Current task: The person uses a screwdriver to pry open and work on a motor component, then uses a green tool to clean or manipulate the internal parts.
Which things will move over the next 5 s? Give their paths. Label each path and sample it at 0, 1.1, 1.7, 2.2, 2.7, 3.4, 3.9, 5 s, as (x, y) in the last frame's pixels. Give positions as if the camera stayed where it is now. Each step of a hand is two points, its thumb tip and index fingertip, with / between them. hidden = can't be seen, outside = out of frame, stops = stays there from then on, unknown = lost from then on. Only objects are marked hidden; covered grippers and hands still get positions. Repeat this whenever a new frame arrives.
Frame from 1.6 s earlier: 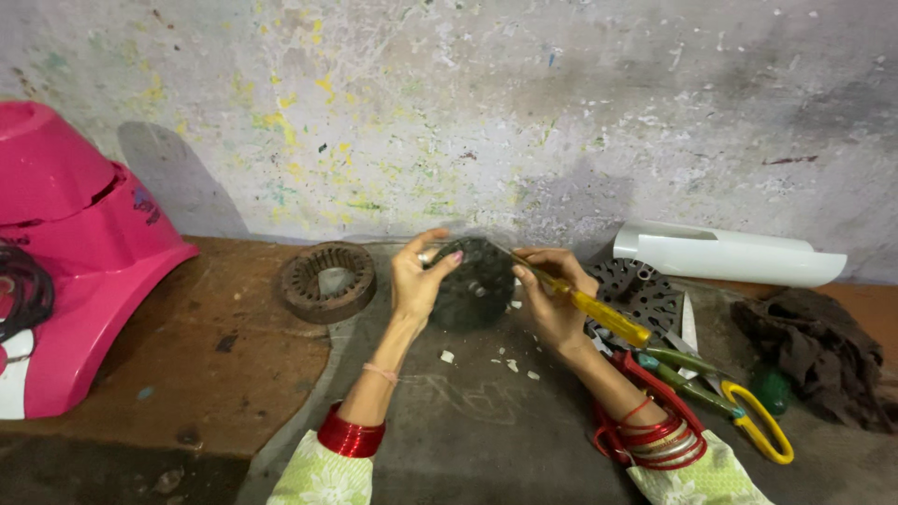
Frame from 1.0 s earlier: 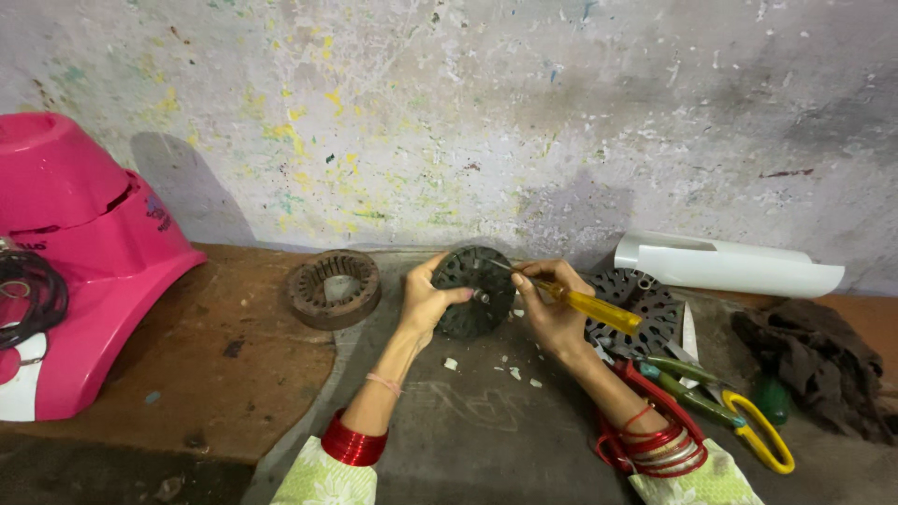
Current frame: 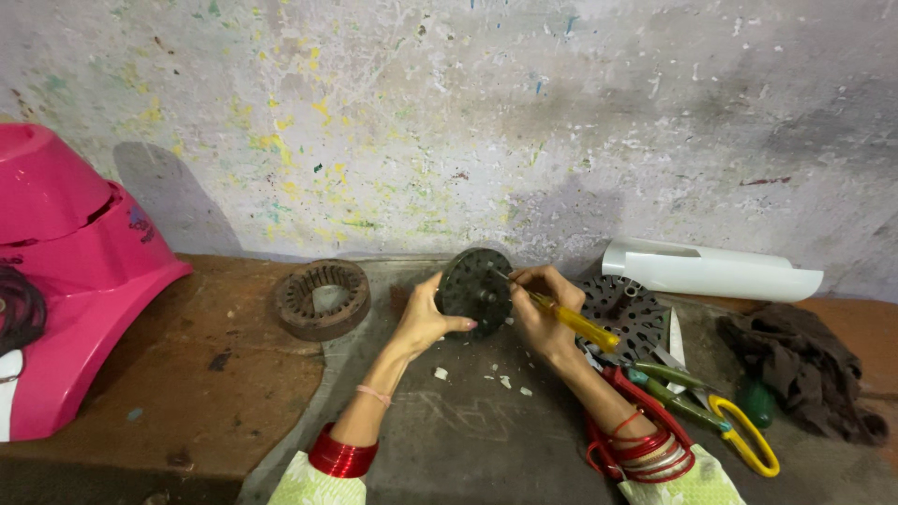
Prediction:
dark slotted motor stator disc: (476, 293) (450, 300) stops
yellow-handled screwdriver: (558, 310) (562, 274) (573, 259) (564, 272) (563, 273) (557, 276) (571, 271) (569, 272)
left hand: (474, 327)/(468, 277) (437, 289)/(440, 265) (447, 301)/(453, 263) (450, 302)/(452, 259) (452, 305)/(457, 260) (443, 305)/(456, 264) stops
right hand: (517, 280)/(519, 278) (507, 275)/(522, 258) (524, 264)/(539, 256) (516, 271)/(534, 265) (514, 269)/(535, 266) (531, 268)/(528, 273) (522, 264)/(536, 271) (520, 266)/(538, 271)

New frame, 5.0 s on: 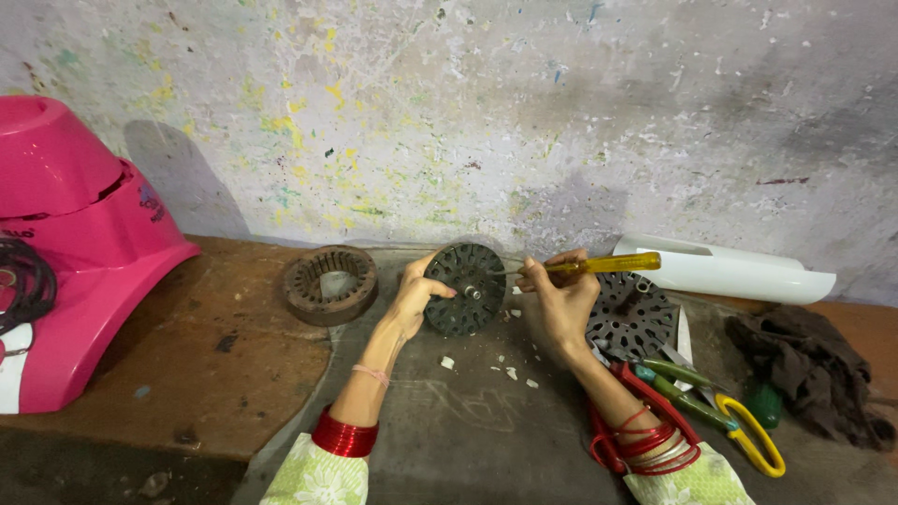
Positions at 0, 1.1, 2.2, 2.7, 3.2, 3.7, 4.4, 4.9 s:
yellow-handled screwdriver: (581, 267) (576, 280) (562, 296) (557, 307) (562, 299) (572, 277) (569, 281) (565, 287)
left hand: (449, 295)/(459, 252) (451, 291)/(465, 253) (452, 291)/(468, 258) (441, 254)/(449, 248) (444, 258)/(448, 253) stops
right hand: (531, 260)/(549, 265) (529, 264)/(536, 269) (519, 279)/(527, 280) (512, 285)/(521, 288) (517, 283)/(525, 287) (533, 275)/(536, 278) (528, 272)/(533, 272) (525, 277)/(530, 277)

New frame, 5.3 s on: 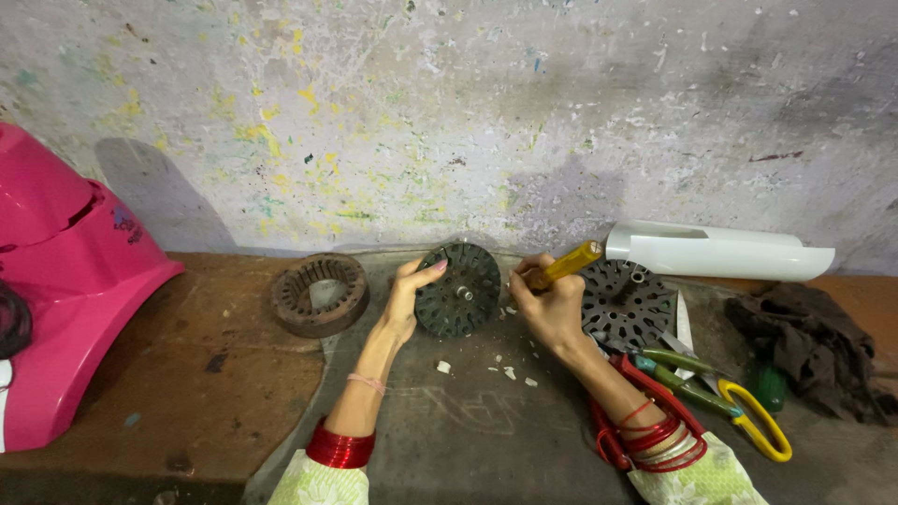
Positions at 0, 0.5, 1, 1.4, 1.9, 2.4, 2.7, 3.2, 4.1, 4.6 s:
yellow-handled screwdriver: (553, 271) (524, 301) (541, 301) (565, 289) (533, 289) (527, 264) (527, 266) (532, 259) (522, 270) (503, 268)
left hand: (439, 267)/(453, 264) (442, 267)/(453, 267) (440, 266)/(453, 267) (429, 257)/(439, 254) (432, 261)/(440, 250) (442, 264)/(453, 241) stops
right hand: (520, 271)/(522, 269) (488, 298)/(492, 297) (497, 283)/(500, 286) (517, 272)/(521, 279) (483, 301)/(490, 298) (489, 287)/(489, 277) (488, 288)/(489, 280) (495, 280)/(500, 261) (491, 289)/(498, 264) (482, 290)/(485, 271)

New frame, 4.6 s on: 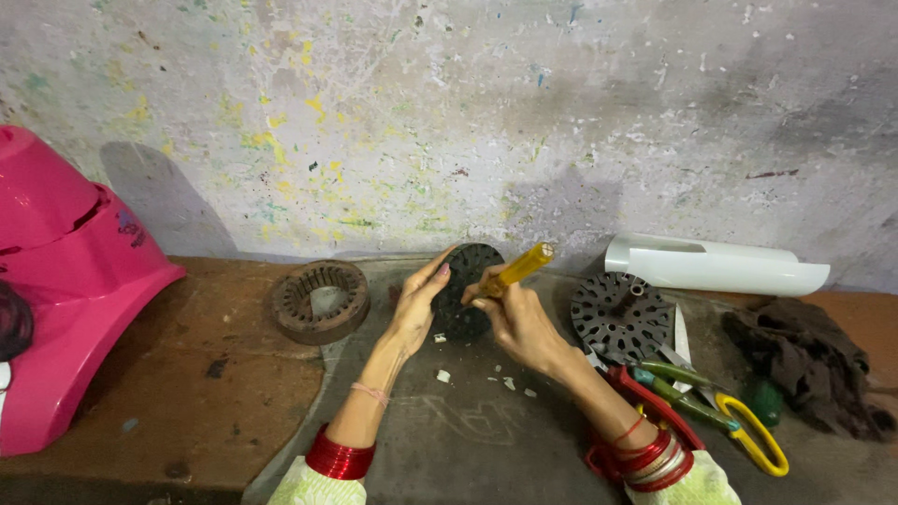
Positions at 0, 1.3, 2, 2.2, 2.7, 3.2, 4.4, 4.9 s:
yellow-handled screwdriver: (505, 278) (526, 272) (515, 262) (522, 263) (508, 257) (521, 264) (542, 279) (542, 297)
left hand: (447, 269)/(457, 251) (450, 270)/(443, 261) (448, 269)/(447, 260) (449, 269)/(445, 261) (448, 270)/(446, 262) (450, 269)/(446, 261) (433, 264)/(438, 277) (446, 268)/(442, 276)
right hand: (483, 299)/(488, 280) (490, 290)/(506, 273) (482, 281)/(499, 268) (490, 281)/(505, 265) (482, 279)/(500, 265) (488, 282)/(505, 268) (500, 288)/(516, 277) (500, 290)/(506, 279)

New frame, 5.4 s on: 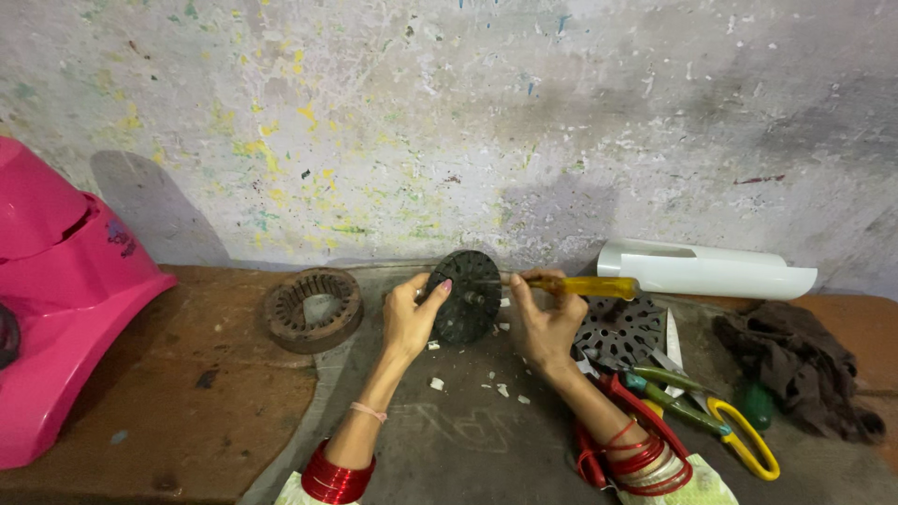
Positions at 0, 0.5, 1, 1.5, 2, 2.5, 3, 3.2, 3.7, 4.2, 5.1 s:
yellow-handled screwdriver: (561, 285) (558, 283) (528, 297) (524, 290) (527, 279) (539, 276) (526, 300) (529, 295) (534, 301) (530, 314) (538, 283)
left hand: (447, 283)/(441, 283) (440, 274)/(437, 283) (440, 274)/(435, 283) (441, 275)/(433, 296) (449, 295)/(448, 287) (446, 280)/(442, 267) (434, 273)/(437, 264) (429, 276)/(432, 269) (436, 287)/(452, 280) (439, 280)/(454, 277) (448, 284)/(462, 280)
right hand: (516, 277)/(522, 275) (520, 276)/(524, 275) (484, 304)/(492, 301) (487, 299)/(496, 293) (492, 293)/(502, 273) (499, 288)/(511, 267) (485, 302)/(496, 286) (488, 297)/(501, 286) (488, 308)/(504, 299) (487, 317)/(502, 307) (493, 295)/(506, 285)

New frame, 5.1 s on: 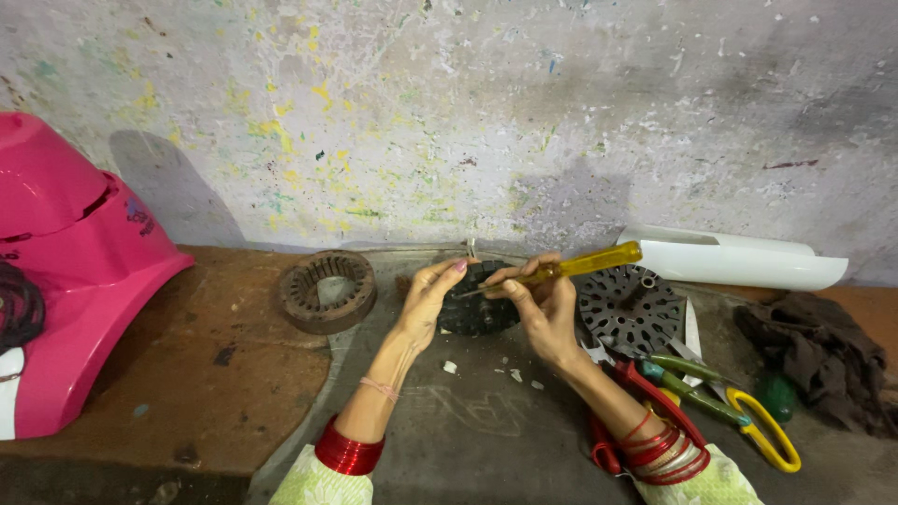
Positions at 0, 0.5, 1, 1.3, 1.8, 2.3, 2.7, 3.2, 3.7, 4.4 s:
yellow-handled screwdriver: (556, 269) (547, 289) (529, 320) (554, 277) (549, 268) (534, 290) (506, 333) (533, 308) (513, 319) (549, 269)
right hand: (508, 280)/(522, 270) (500, 294)/(513, 283) (487, 305)/(491, 298) (508, 282)/(522, 274) (504, 274)/(516, 267) (491, 288)/(503, 279) (481, 310)/(474, 309) (489, 297)/(501, 289) (481, 303)/(488, 292) (505, 274)/(518, 267)

